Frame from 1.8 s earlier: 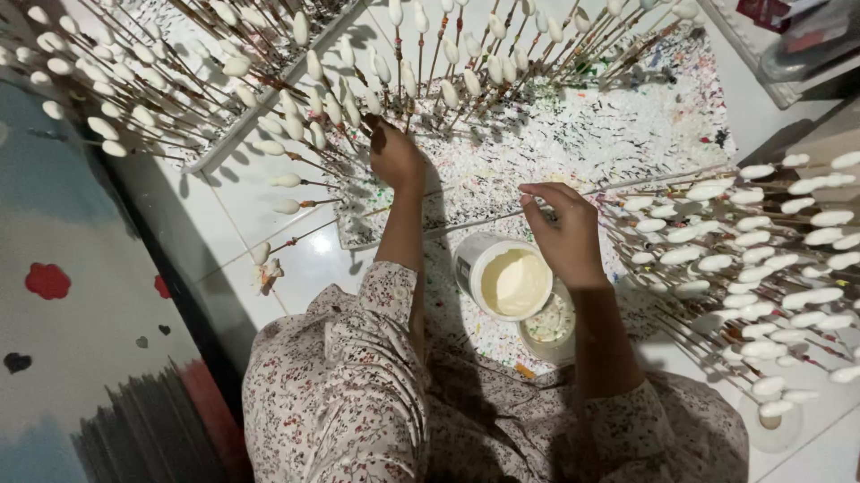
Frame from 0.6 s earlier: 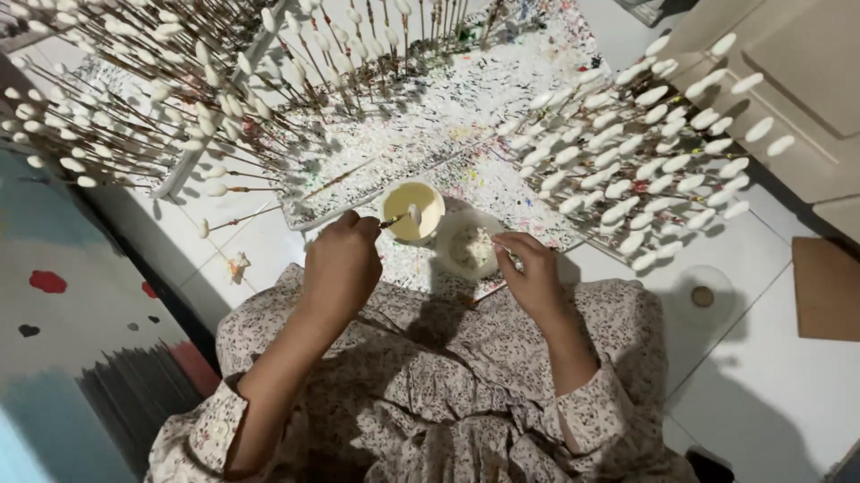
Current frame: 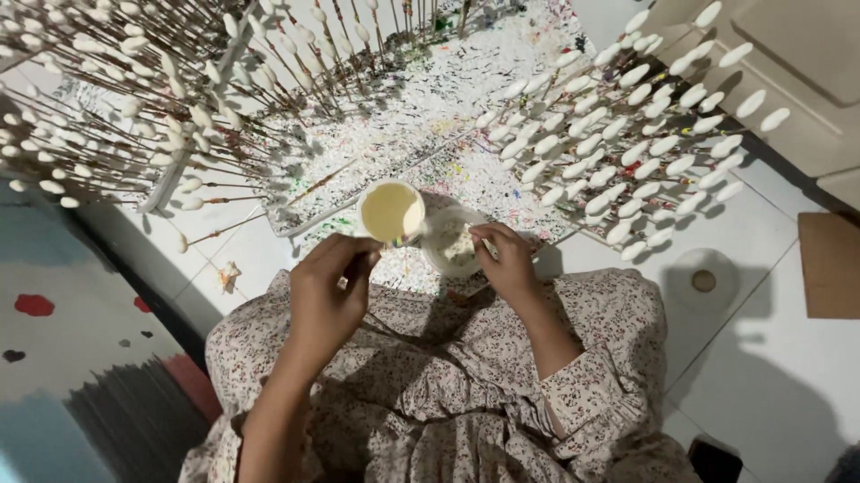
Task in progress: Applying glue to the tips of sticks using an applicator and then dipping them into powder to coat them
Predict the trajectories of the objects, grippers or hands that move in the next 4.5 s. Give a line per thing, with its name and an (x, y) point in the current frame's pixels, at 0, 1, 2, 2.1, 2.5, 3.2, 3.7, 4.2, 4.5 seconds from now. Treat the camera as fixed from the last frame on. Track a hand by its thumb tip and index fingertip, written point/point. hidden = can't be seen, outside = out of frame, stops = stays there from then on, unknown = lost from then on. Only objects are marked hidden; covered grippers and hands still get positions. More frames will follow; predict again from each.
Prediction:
thin brown stick with white bud tip: (391, 243) hidden (388, 224) (377, 232) (363, 242) (360, 237) (365, 239) (360, 237) (372, 238)
left hand: (369, 254)/(378, 249) (381, 209)/(384, 208) (362, 236)/(368, 238) (347, 256)/(353, 257) (343, 267)/(344, 256) (337, 267)/(341, 257) (347, 264)/(350, 256) (341, 266)/(345, 258) (354, 261)/(356, 256)

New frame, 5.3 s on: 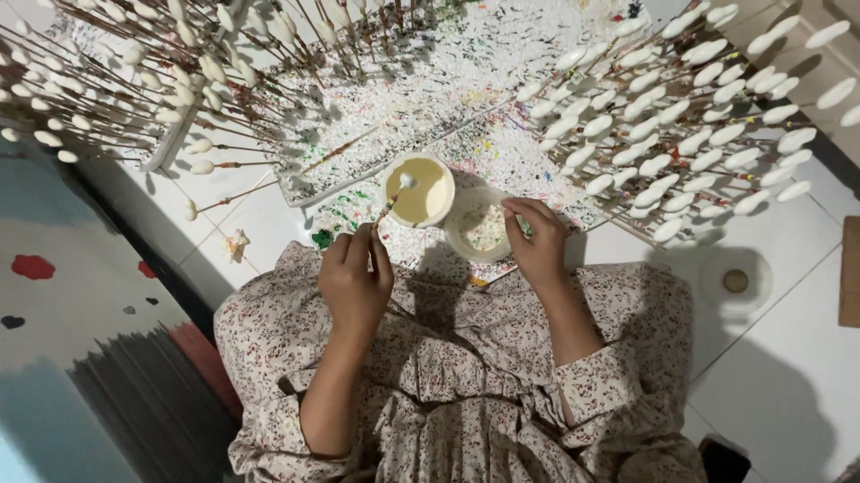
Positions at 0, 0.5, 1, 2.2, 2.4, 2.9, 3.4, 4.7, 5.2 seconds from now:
thin brown stick with white bud tip: (390, 204) (393, 208) (397, 209) (405, 221) (410, 227) (405, 223) hidden hidden hidden
left hand: (368, 236)/(370, 229) (372, 235)/(376, 228) (374, 236)/(377, 223) (382, 243)/(382, 236) (386, 251)/(388, 254) (363, 233)/(365, 227) (433, 214)/(441, 213) (421, 187)/(422, 197) (414, 191)/(416, 202)

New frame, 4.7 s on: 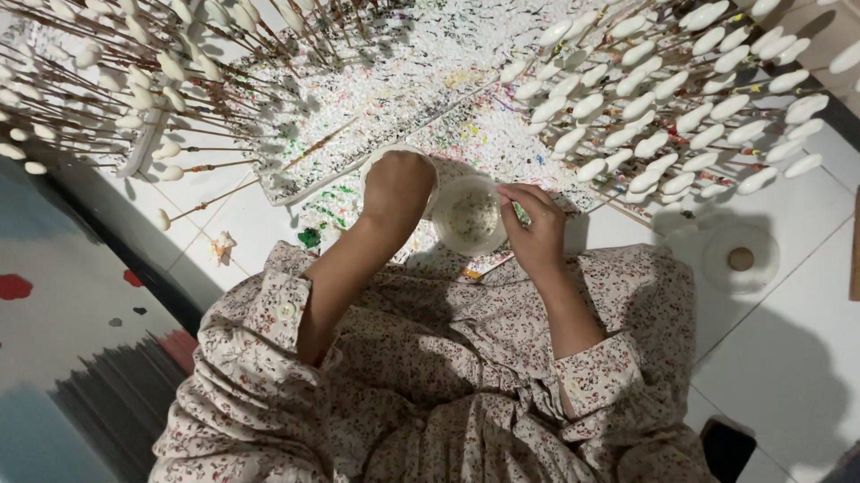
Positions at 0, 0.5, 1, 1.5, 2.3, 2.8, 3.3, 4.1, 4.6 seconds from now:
thin brown stick with white bud tip: hidden hidden hidden (405, 185) (381, 209) (382, 215) (366, 208) (356, 200) (373, 197)
left hand: (407, 174)/(408, 185) (400, 178)/(402, 190) (409, 176)/(405, 184) (385, 200)/(382, 205) (357, 235)/(360, 225) (355, 236)/(362, 229) (344, 238)/(351, 232) (336, 237)/(345, 228) (353, 236)/(358, 227)

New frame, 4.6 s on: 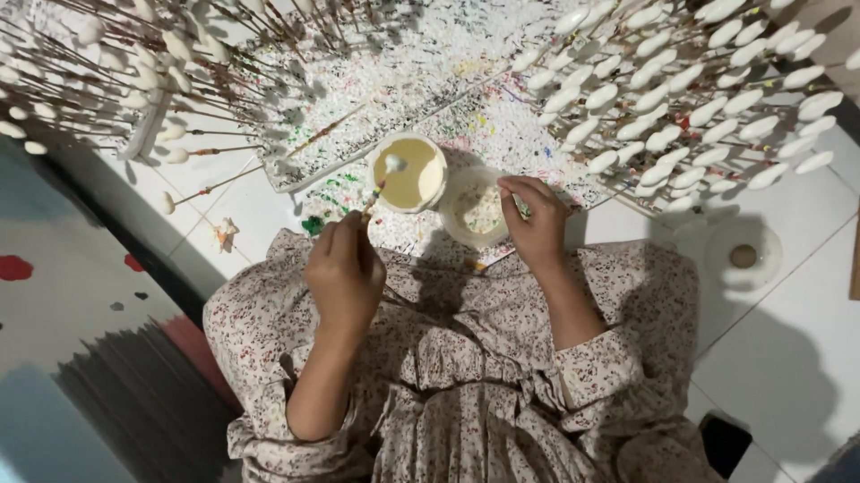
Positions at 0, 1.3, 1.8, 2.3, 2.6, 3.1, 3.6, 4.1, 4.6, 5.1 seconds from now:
thin brown stick with white bud tip: (379, 188) (385, 190) (392, 198) (399, 204) (396, 203) (420, 177) hidden hidden hidden (382, 189)
left hand: (359, 227)/(363, 218) (361, 221)/(364, 210) (367, 227)/(369, 214) (374, 231)/(373, 220) (371, 223)/(371, 231) (390, 196)/(396, 197) (399, 175)/(403, 183) (397, 177)/(404, 185) (394, 178)/(396, 182) (360, 215)/(361, 210)

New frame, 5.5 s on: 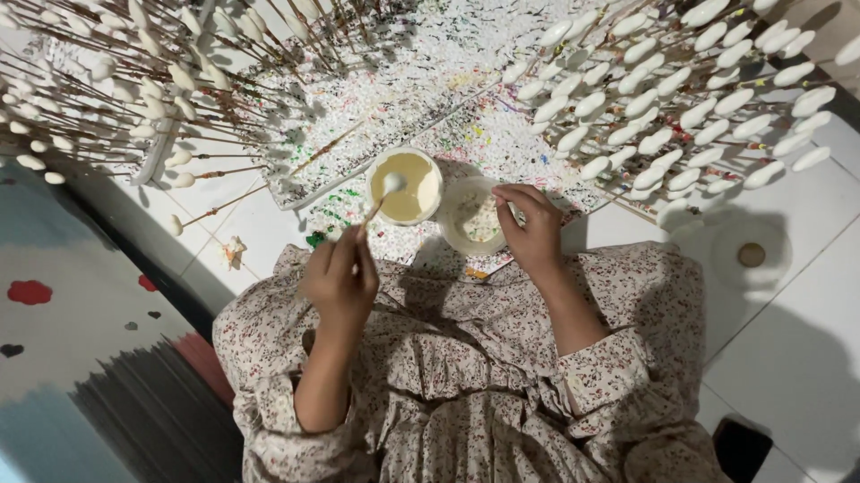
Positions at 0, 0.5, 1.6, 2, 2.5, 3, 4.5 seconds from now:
thin brown stick with white bud tip: (376, 205) (354, 210) hidden hidden hidden (379, 195) (361, 214)
left hand: (357, 230)/(357, 227) (337, 232)/(346, 231) (409, 194)/(414, 201) (396, 184)/(400, 190) (397, 188)/(401, 190) (350, 224)/(354, 218) (340, 236)/(352, 230)

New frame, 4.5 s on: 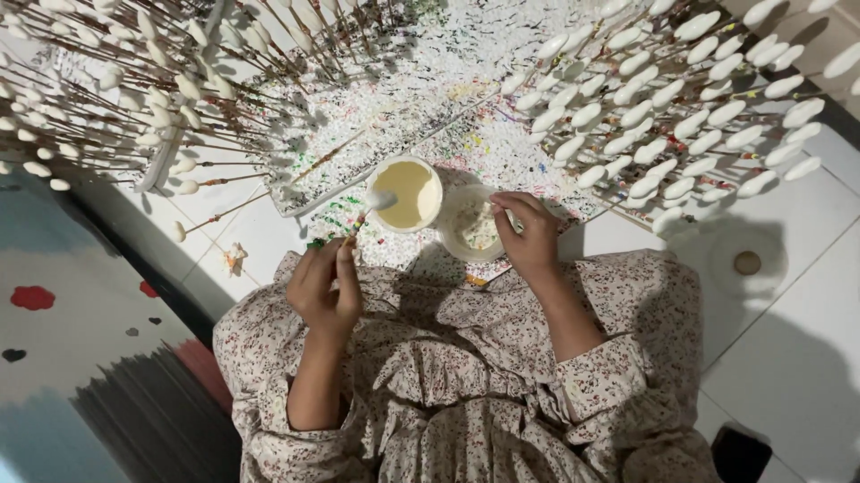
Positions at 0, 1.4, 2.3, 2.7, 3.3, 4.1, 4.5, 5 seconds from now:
thin brown stick with white bud tip: (361, 220) (364, 211) (380, 212) (387, 216) (373, 204) (379, 210) stops
left hand: (340, 241)/(353, 236) (343, 239)/(348, 232) (357, 241)/(361, 235) (359, 240)/(362, 229) (348, 231)/(350, 226) (354, 242)/(357, 231) stops

